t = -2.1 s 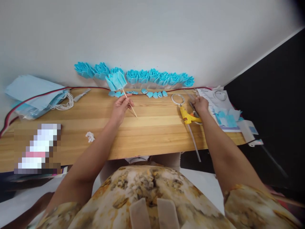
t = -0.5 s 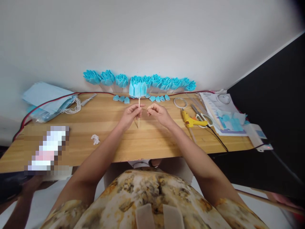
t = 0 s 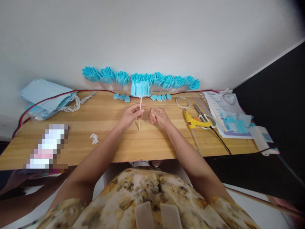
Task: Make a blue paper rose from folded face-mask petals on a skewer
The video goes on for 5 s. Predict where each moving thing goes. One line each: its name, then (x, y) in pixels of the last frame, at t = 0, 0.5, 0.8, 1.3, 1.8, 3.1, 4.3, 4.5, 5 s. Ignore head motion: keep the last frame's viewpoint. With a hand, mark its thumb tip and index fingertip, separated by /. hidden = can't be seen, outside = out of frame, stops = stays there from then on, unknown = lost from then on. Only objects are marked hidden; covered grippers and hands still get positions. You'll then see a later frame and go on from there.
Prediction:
blue paper rose on a skewer: (141, 90) (134, 90) (144, 90) (148, 87) (153, 83) (146, 86) (144, 88) (152, 84) (153, 82)
left hand: (146, 110)/(147, 107) (144, 107)/(146, 109) (148, 109)/(149, 110) (157, 114)/(154, 114) (116, 105)/(116, 113) (89, 131)/(89, 130) (78, 130)/(84, 130) (110, 126)/(114, 130) (108, 125)/(104, 126)
right hand: (153, 108)/(155, 119) (152, 111)/(143, 118) (152, 108)/(148, 122) (155, 108)/(145, 117) (162, 100)/(148, 114) (155, 103)/(149, 108) (153, 104)/(151, 108) (155, 102)/(152, 106) (156, 102)/(152, 106)

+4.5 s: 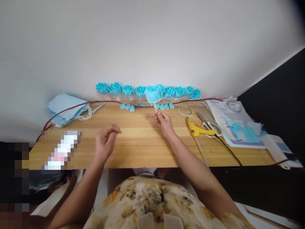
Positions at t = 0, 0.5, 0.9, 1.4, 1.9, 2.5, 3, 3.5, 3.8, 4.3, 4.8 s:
left hand: (116, 131)/(119, 135) (115, 130)/(111, 132) (92, 133)/(99, 138) (98, 135)/(97, 137) (98, 138)/(98, 136) (94, 134)/(97, 131) (99, 136)/(98, 133) (100, 138)/(99, 141) (99, 137)/(99, 142) (100, 139)/(101, 141) (100, 139)/(101, 141)

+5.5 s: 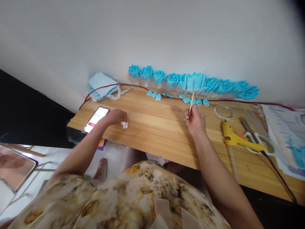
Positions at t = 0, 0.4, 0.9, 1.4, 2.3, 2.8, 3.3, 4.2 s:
blue paper rose on a skewer: (194, 83) (194, 83) (193, 83) (193, 83) (175, 105) stops
small white scrap: hidden hidden hidden hidden hidden (150, 124) (157, 125) (167, 123)
left hand: (124, 119)/(125, 121) (123, 118)/(125, 121) (126, 117)/(126, 117) (122, 114)/(119, 118) (122, 122)/(123, 123) (149, 123)/(146, 129) (156, 124)/(153, 133) (159, 125)/(162, 122)
right hand: (193, 103)/(186, 109) (194, 102)/(187, 109) (193, 103)/(187, 110) (193, 102)/(187, 110) (190, 116)/(189, 118) (152, 132)/(149, 132) (160, 127)/(156, 125) (168, 123)/(167, 126)

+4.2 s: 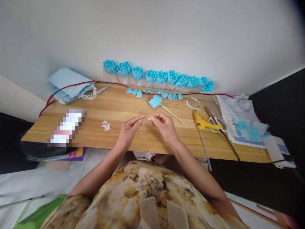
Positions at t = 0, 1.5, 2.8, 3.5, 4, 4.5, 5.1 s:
blue paper rose on a skewer: (155, 102) (164, 79) (173, 79) (173, 79) (173, 79) (173, 79) (176, 79)
left hand: (142, 121)/(145, 118) (104, 121)/(104, 118) (143, 90)/(144, 91) (147, 91)/(147, 91) (148, 92)/(146, 94) (144, 95)/(147, 91) (158, 92)/(156, 93)
right hand: (151, 117)/(150, 121) (165, 101)/(162, 103) (167, 99)/(161, 100) (167, 99)/(162, 100) (167, 99)/(161, 100) (166, 99)/(161, 100) (169, 99)/(163, 99)

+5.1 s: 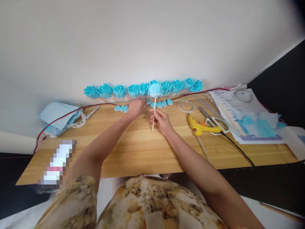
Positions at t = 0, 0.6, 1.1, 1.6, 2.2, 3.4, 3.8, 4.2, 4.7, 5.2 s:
blue paper rose on a skewer: (155, 90) (155, 89) (158, 89) (160, 89) (158, 89) (160, 89) (159, 89) (153, 90) (144, 111) (144, 114)
right hand: (153, 111)/(150, 111) (153, 111)/(149, 111) (154, 111)/(152, 110) (155, 111)/(153, 110) (155, 111)/(152, 110) (155, 112)/(153, 110) (155, 112)/(153, 111) (151, 115)/(149, 117) (153, 127)/(157, 96) (138, 139)/(151, 82)

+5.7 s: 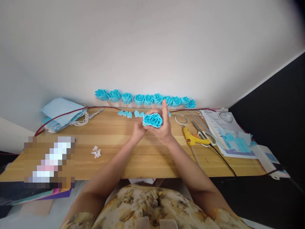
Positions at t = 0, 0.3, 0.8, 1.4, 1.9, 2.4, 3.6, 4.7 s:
blue paper rose on a skewer: (153, 120) (153, 120) (154, 121) (153, 120) (154, 120) (155, 119) (151, 113) (159, 108)
right hand: (145, 129)/(164, 97) (150, 135)/(166, 98) (149, 135)/(163, 99) (152, 139)/(162, 100) (152, 136)/(162, 99) (151, 131)/(162, 100) (167, 109)/(166, 111) (151, 119)/(146, 117)

